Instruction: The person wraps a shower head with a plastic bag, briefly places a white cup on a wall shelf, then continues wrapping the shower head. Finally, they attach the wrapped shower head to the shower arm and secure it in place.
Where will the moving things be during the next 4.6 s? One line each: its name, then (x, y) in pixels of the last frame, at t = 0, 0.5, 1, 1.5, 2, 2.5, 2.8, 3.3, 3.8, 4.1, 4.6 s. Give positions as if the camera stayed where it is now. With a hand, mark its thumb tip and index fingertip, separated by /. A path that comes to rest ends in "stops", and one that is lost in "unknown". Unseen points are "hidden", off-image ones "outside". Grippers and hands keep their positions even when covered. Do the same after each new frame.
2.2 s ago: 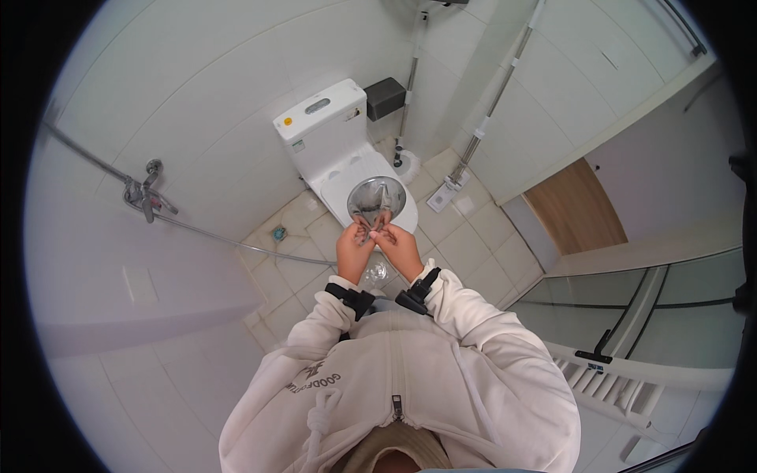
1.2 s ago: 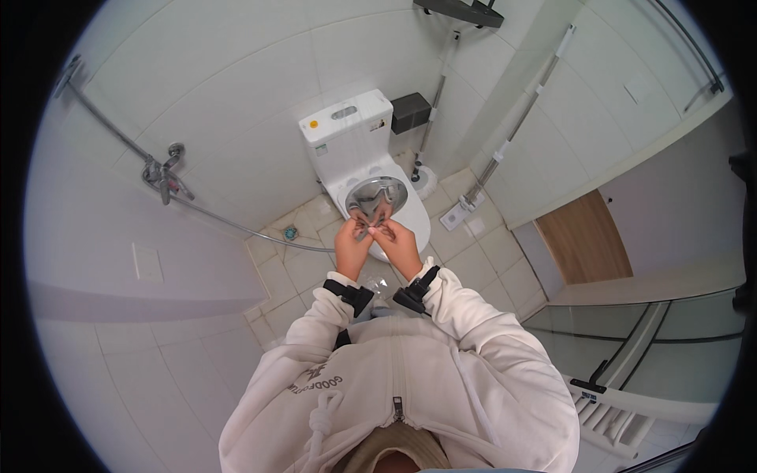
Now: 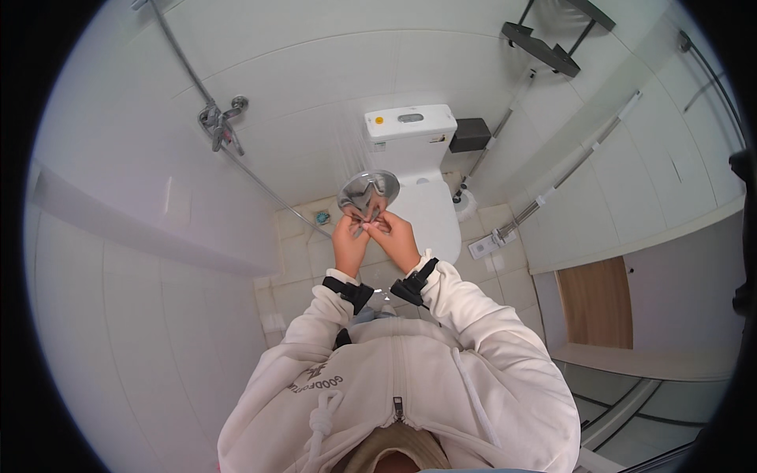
round chrome handheld shower head: (369, 193) (344, 195) (341, 186) (340, 175) (341, 179) (341, 179) (338, 179) (333, 175) (328, 177) (311, 172) (292, 157)
left hand: (372, 226)/(364, 216) (352, 230)/(345, 220) (309, 227)/(300, 214) (248, 189)/(232, 172) (241, 151)/(222, 140) (246, 149)/(221, 143) (252, 146)/(221, 146) (249, 150)/(226, 142) (251, 159)/(232, 152) (265, 163)/(263, 156) (263, 176)/(259, 139)
right hand: (365, 228)/(372, 224) (346, 226)/(354, 212) (349, 217)/(362, 210) (345, 206)/(360, 200) (342, 208)/(356, 202) (339, 207)/(353, 202) (336, 205)/(350, 200) (333, 204)/(343, 196) (329, 203)/(339, 195) (318, 194)/(324, 180) (304, 171)/(301, 158)

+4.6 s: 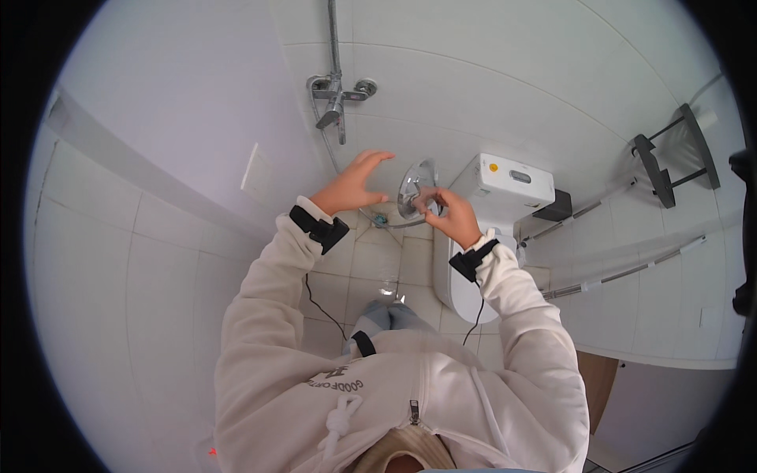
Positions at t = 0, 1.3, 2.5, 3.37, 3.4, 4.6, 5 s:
round chrome handheld shower head: (418, 189) (417, 174) (445, 68) hidden hidden hidden hidden
left hand: (384, 200)/(391, 156) (410, 185)/(415, 161) (415, 72)/(421, 49) unknown
right hand: (426, 211)/(426, 195) (444, 202)/(435, 166) (470, 81)/(463, 51) unknown

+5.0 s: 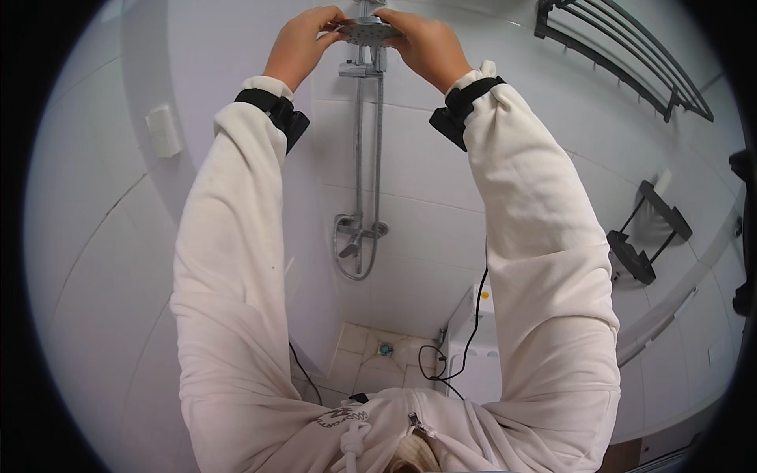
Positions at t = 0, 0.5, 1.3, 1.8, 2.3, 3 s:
left hand: (340, 34)/(341, 23) (332, 27)/(335, 18) (336, 69)/(325, 38) (350, 210)/(347, 176) (345, 279)/(335, 245) (324, 342)/(308, 312)
right hand: (389, 39)/(379, 15) (377, 27)/(368, 8) (391, 54)/(393, 18) (423, 172)/(425, 140) (422, 249)/(421, 223) (402, 289)/(393, 267)

